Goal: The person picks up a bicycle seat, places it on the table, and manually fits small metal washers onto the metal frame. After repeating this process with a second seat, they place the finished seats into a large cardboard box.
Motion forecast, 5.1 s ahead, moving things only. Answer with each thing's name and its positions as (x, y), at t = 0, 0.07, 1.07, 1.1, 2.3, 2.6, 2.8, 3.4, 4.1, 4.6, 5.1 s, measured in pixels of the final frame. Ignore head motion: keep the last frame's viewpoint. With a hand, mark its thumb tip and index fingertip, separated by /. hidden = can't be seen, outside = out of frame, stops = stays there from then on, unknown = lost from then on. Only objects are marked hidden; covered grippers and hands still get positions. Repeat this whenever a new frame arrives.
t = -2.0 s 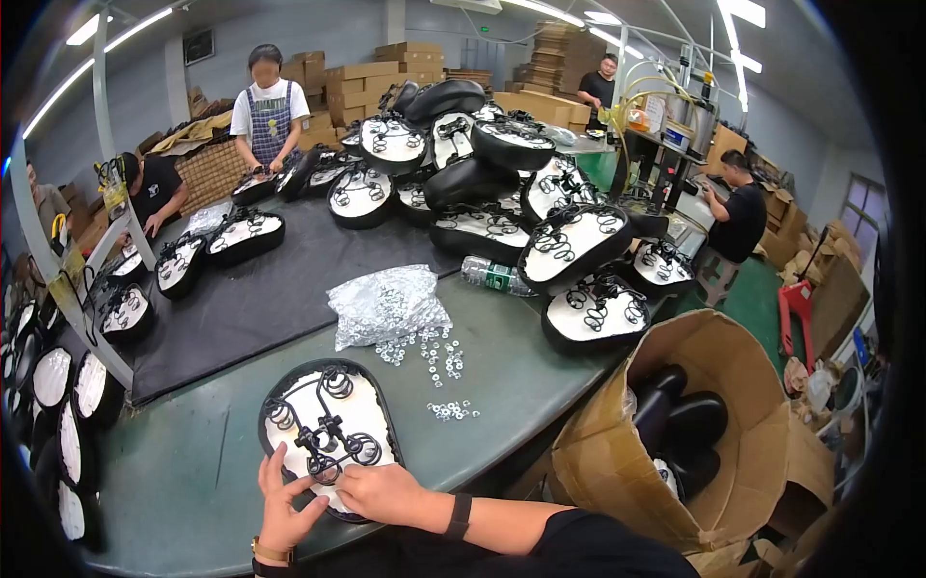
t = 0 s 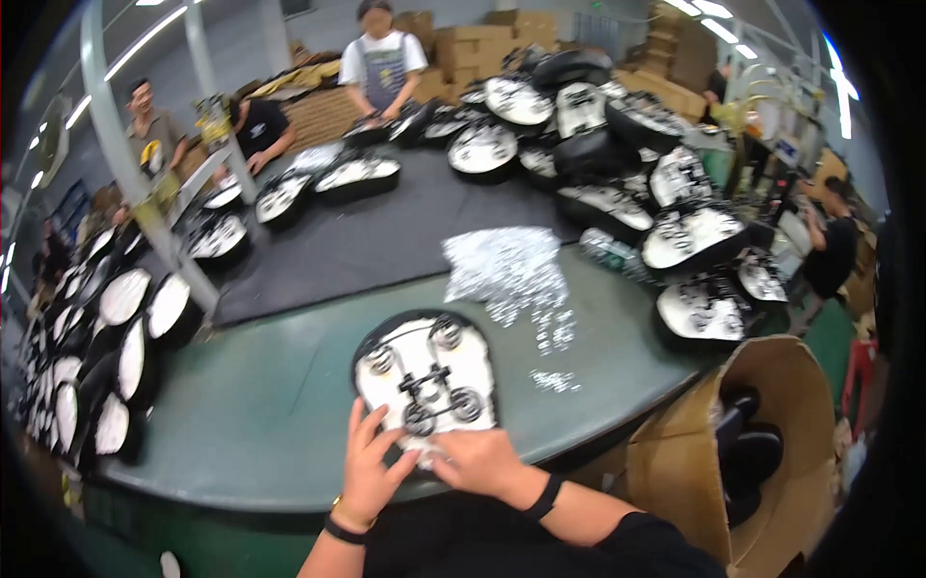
black bicycle seat with white underside and springs: (425, 387) (417, 388) (412, 383) (412, 383) (688, 362) (788, 441) (763, 453) hidden hidden hidden hidden
black bicycle seat with white underside and springs: (284, 199) (284, 199) (284, 199) (284, 199) (284, 199) (284, 199) (284, 199) (284, 199) (273, 200) (292, 252) (376, 304)
black bicycle seat with white underside and springs: (218, 240) (218, 240) (218, 240) (218, 240) (218, 240) (218, 240) (218, 240) (218, 240) (214, 243) (210, 251) (247, 260)
left hand: (415, 456)/(404, 436) (408, 456)/(400, 438) (398, 455)/(388, 438) (398, 455)/(387, 437) (486, 474)/(496, 436) (474, 479)/(482, 449) (431, 465)/(436, 437) (250, 323)/(235, 306) (241, 269)/(232, 254) (234, 279)/(231, 275) (269, 305)/(255, 296)
right hand: (435, 456)/(435, 442) (430, 458)/(430, 442) (416, 454)/(412, 429) (417, 455)/(412, 430) (726, 431)/(720, 414) (795, 447)/(788, 441) (782, 424)/(785, 410) (389, 154)/(386, 144) (304, 224)/(288, 205) (341, 295)/(341, 288) (392, 404)/(398, 392)

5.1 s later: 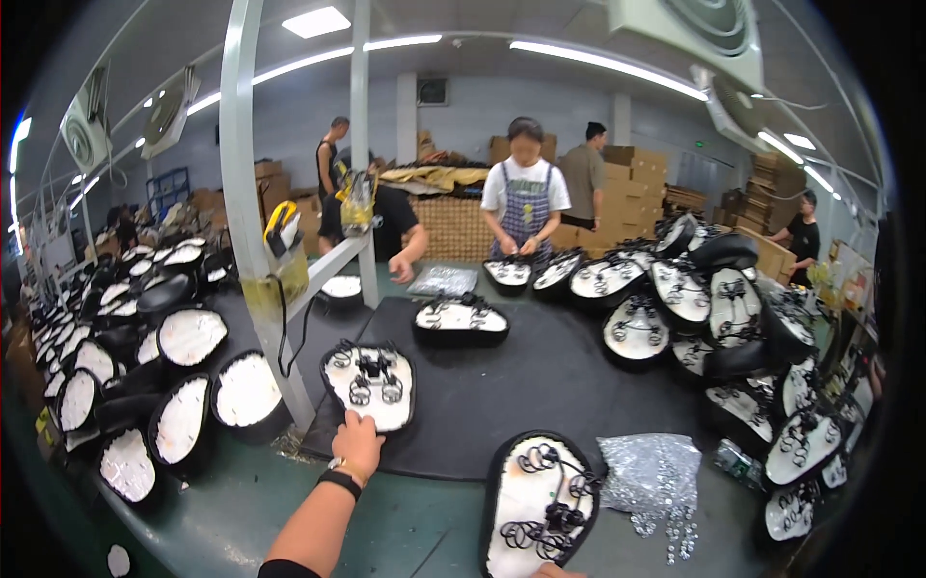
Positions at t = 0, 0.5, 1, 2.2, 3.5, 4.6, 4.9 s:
black bicycle seat with white underside and springs: (540, 509) (524, 525) outside outside outside outside outside
black bicycle seat with white underside and springs: (368, 384) (372, 501) (397, 572) stops
left hand: (380, 443)/(367, 429) (361, 568)/(346, 555) outside outside outside outside outside

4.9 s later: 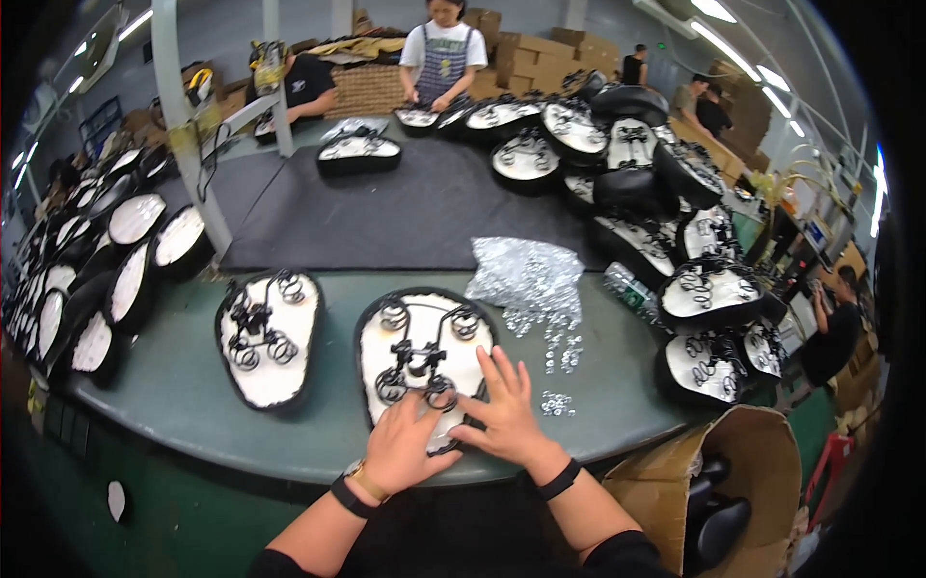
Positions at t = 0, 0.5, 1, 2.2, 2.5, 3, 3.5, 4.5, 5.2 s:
black bicycle seat with white underside and springs: (425, 364) (429, 370) (428, 367) (430, 369) (442, 376) (450, 383) (456, 381) (455, 380) (449, 376)
small metal washer: hidden hidden (537, 398) (406, 451) (389, 415) (419, 410) (424, 405) hidden hidden
left hand: (455, 455)/(448, 397) (452, 457)/(437, 403) (461, 452)/(441, 395) (396, 460)/(393, 451) (388, 422)/(381, 417) (414, 428)/(411, 419) (421, 421)/(419, 413) (427, 451)/(420, 418) (425, 445)/(425, 418)
right hand: (450, 433)/(456, 404) (453, 442)/(458, 419) (536, 412)/(538, 403) (418, 464)/(422, 457) (434, 470)/(436, 460) (446, 447)/(442, 419) (440, 441)/(433, 416) (447, 437)/(441, 418) (442, 436)/(442, 435)

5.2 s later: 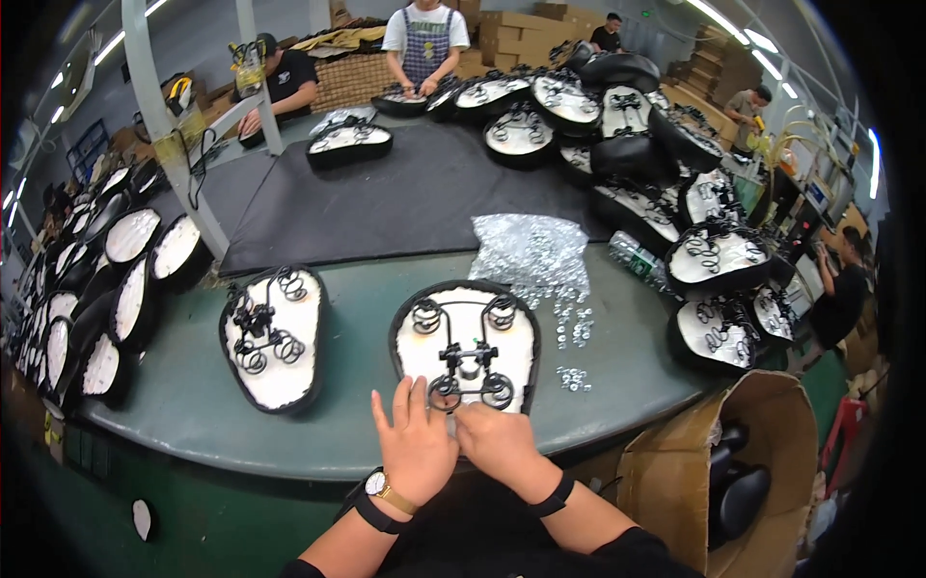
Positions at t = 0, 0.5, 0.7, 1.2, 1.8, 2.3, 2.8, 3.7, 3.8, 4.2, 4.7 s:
black bicycle seat with white underside and springs: (464, 358) (464, 356) (464, 355) (468, 359) (464, 357) (462, 357) (468, 356) (466, 410) (463, 413) (450, 375) (425, 370)
left hand: (445, 431)/(443, 403) (444, 433)/(439, 413) (443, 433)/(438, 415) (445, 426)/(450, 399) (442, 432)/(441, 396) (443, 432)/(445, 394) (443, 430)/(444, 390) (368, 395)/(364, 376) (362, 394)/(360, 381) (462, 464)/(458, 451) (403, 462)/(402, 451)
right hand: (461, 421)/(461, 419) (462, 423)/(459, 416) (459, 422)/(457, 415) (466, 419)/(467, 418) (461, 418)/(458, 411) (462, 420)/(459, 414) (462, 422)/(461, 411) (538, 365)/(537, 373) (544, 379)/(547, 386) (527, 417)/(520, 407) (573, 400)/(574, 388)

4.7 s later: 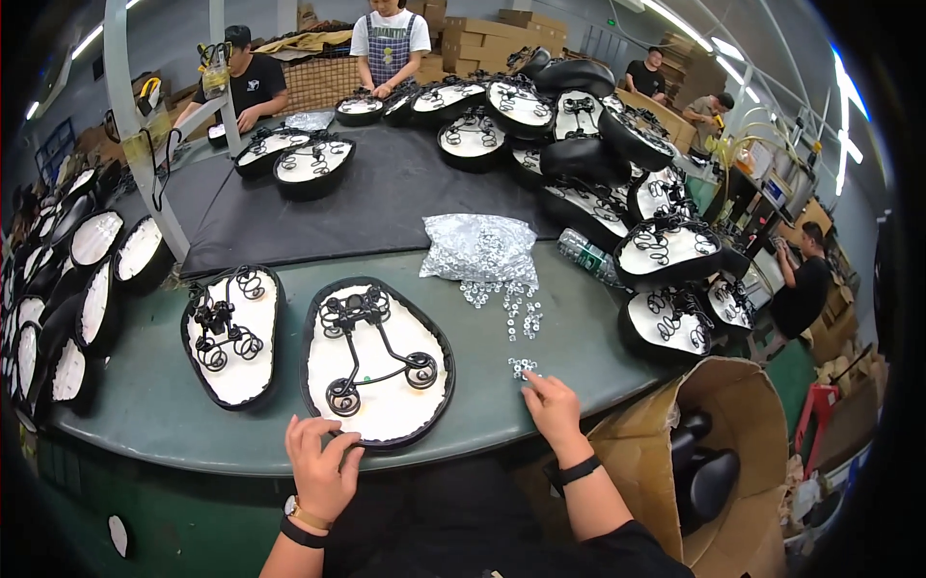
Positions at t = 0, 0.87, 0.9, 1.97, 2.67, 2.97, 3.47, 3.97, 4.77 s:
black bicycle seat with white underside and springs: (376, 363) (376, 368) (375, 369) (378, 369) (377, 363) (372, 345) stops
small metal washer: hidden (511, 386) (511, 386) (435, 392) hidden hidden hidden hidden hidden
left hand: (360, 454)/(358, 442) (425, 469)/(421, 435) (427, 466)/(419, 431) (439, 451)/(423, 401) (437, 442)/(424, 397) (425, 426)/(422, 372) (438, 412)/(417, 369) (439, 416)/(420, 372) (425, 425)/(406, 375)
right hand: (525, 390)/(524, 378) (514, 391)/(516, 383) (513, 390)/(515, 383) (439, 399)/(438, 386) (450, 413)/(447, 393) (433, 413)/(441, 379) (430, 410)/(438, 377) (439, 412)/(443, 379) (423, 422)/(427, 394)

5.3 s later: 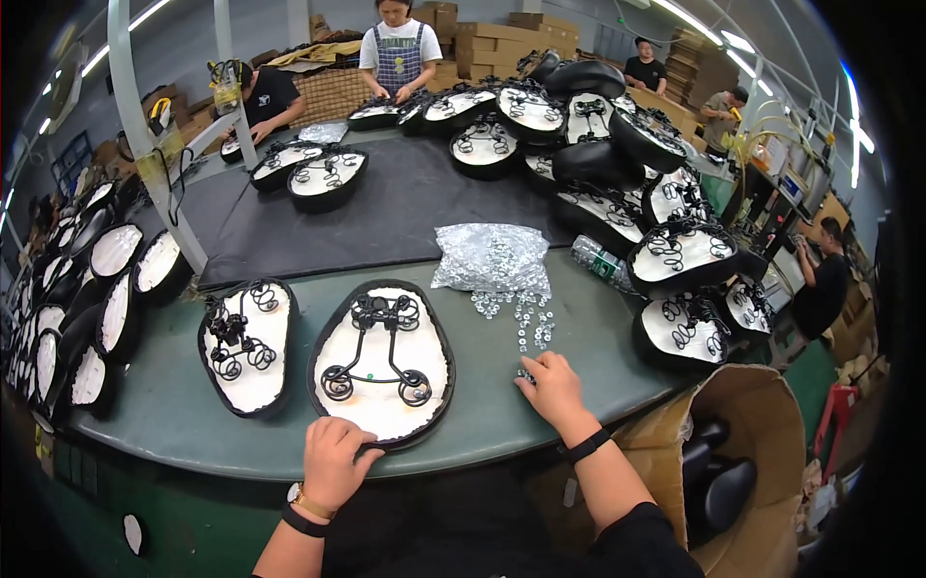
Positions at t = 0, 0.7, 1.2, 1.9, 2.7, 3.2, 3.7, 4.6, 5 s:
black bicycle seat with white underside and springs: (382, 364) (397, 373) stops
small metal washer: (521, 374) (412, 459) (394, 467) (367, 413) (370, 408) hidden hidden hidden hidden
left hand: (380, 453)/(373, 436) (410, 472)/(407, 460) (393, 480)/(390, 468) (363, 425)/(361, 416) (371, 421)/(366, 411) (372, 439)/(361, 414) (401, 458)/(372, 414) (410, 463)/(365, 405) (405, 463)/(362, 406)
right hand: (519, 382)/(521, 367) (416, 462)/(423, 466) (396, 468)/(404, 474) (397, 420)/(396, 415) (383, 437)/(390, 429) (384, 433)/(391, 431) (392, 433)/(397, 432) (393, 436)/(392, 429) (390, 435)/(385, 423)

